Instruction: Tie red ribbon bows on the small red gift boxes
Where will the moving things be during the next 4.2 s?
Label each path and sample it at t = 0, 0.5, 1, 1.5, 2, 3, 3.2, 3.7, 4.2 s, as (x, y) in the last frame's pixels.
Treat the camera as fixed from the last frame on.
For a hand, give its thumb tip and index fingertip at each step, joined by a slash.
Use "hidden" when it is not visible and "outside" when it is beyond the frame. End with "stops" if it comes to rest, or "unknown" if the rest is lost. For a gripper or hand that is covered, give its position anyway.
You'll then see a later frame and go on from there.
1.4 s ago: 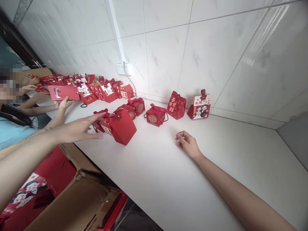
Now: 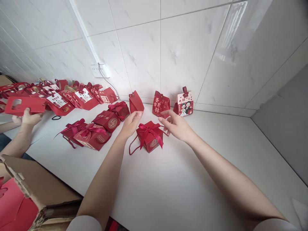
red gift box with ribbon bow and cord handles: (150, 137) (150, 137) (154, 143) (155, 143) (154, 142) (154, 144) (154, 144) (152, 146) (155, 155)
left hand: (141, 114)/(144, 114) (143, 147)/(146, 131) (147, 143)/(151, 129) (149, 139)/(149, 136) (148, 136)/(144, 141) (153, 140)/(142, 144) (153, 141)/(142, 144) (154, 141)/(141, 144) (155, 157)/(141, 149)
right hand: (159, 120)/(160, 118) (157, 133)/(157, 128) (162, 137)/(160, 127) (160, 164)/(155, 156) (158, 151)/(155, 153) (150, 164)/(156, 167) (150, 165)/(156, 168) (164, 144)/(175, 150) (165, 142)/(163, 142)

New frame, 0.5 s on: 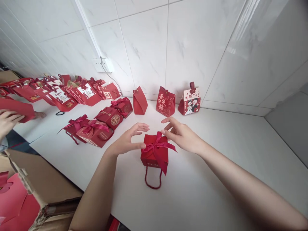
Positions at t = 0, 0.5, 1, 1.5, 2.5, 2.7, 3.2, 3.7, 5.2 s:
red gift box with ribbon bow and cord handles: (155, 151) (157, 141) (159, 141) (158, 141) (158, 142) (158, 143) (156, 144) (159, 154) (161, 155)
left hand: (147, 145)/(150, 129) (151, 141)/(155, 126) (153, 137)/(153, 133) (152, 134)/(147, 139) (157, 139)/(145, 142) (157, 139)/(145, 142) (158, 139)/(144, 142) (159, 156)/(145, 147) (146, 170)/(139, 172)
right hand: (162, 131)/(162, 126) (166, 135)/(165, 125) (165, 164)/(159, 155) (163, 150)/(159, 152) (154, 163)/(160, 167) (154, 164)/(160, 168) (169, 142)/(180, 149) (171, 141)/(168, 140) (167, 148)/(174, 152)

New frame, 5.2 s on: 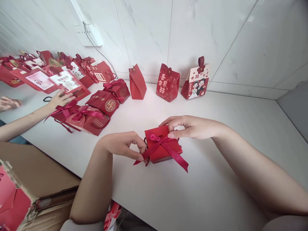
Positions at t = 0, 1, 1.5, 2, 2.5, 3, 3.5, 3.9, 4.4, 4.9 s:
red gift box with ribbon bow and cord handles: (162, 144) (163, 148) (163, 147) (164, 147) (157, 133) (157, 134) (158, 136) (160, 138) (161, 145) (160, 145)
left hand: (145, 161)/(138, 162) (146, 171)/(140, 172) (156, 137)/(156, 136) (156, 142)/(150, 146) (152, 134)/(145, 134) (150, 131)/(143, 136) (150, 127)/(147, 136) (153, 129)/(146, 138) (156, 131)/(150, 141) (157, 134)/(145, 141)
right hand: (170, 137)/(177, 140) (168, 136)/(173, 141) (171, 142)/(176, 145) (187, 163)/(195, 164) (173, 137)/(178, 145) (174, 138)/(179, 142) (179, 140)/(184, 143) (183, 144)/(190, 146) (180, 131)/(178, 133) (171, 141)/(176, 144)

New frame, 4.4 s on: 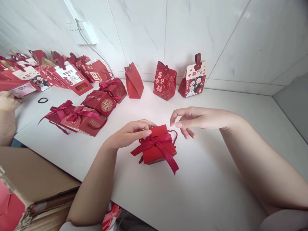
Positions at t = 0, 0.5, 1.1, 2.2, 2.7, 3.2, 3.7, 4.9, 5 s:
red gift box with ribbon bow and cord handles: (158, 144) (157, 145) (156, 144) (157, 135) (159, 136) (161, 140) stops
left hand: (152, 131)/(147, 141) (153, 133)/(142, 141) (152, 133)/(139, 141) (147, 127)/(148, 117) (148, 132)/(137, 140) (149, 141)/(140, 148) (147, 145)/(135, 150) (163, 135)/(161, 136) (163, 135)/(161, 136)
right hand: (177, 130)/(175, 132) (167, 140)/(173, 143) (165, 140)/(176, 141) (167, 135)/(171, 138) (167, 133)/(174, 139) (169, 134)/(177, 137) (169, 132)/(177, 137) (169, 130)/(177, 132) (169, 130)/(177, 132)

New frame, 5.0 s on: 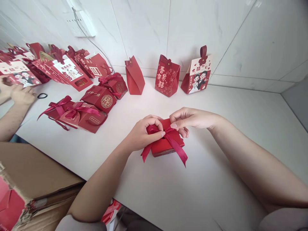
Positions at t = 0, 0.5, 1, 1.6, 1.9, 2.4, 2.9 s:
left hand: (164, 133)/(162, 134) (149, 123)/(152, 125) (155, 128)/(145, 134) (151, 125)/(148, 122) (162, 139)/(148, 140) (169, 141)/(158, 122) (155, 119)/(151, 122)
right hand: (171, 128)/(180, 130) (171, 113)/(171, 126) (169, 127)/(178, 130) (165, 118)/(178, 124) (169, 123)/(182, 126) (169, 124)/(178, 128) (169, 126)/(181, 126)

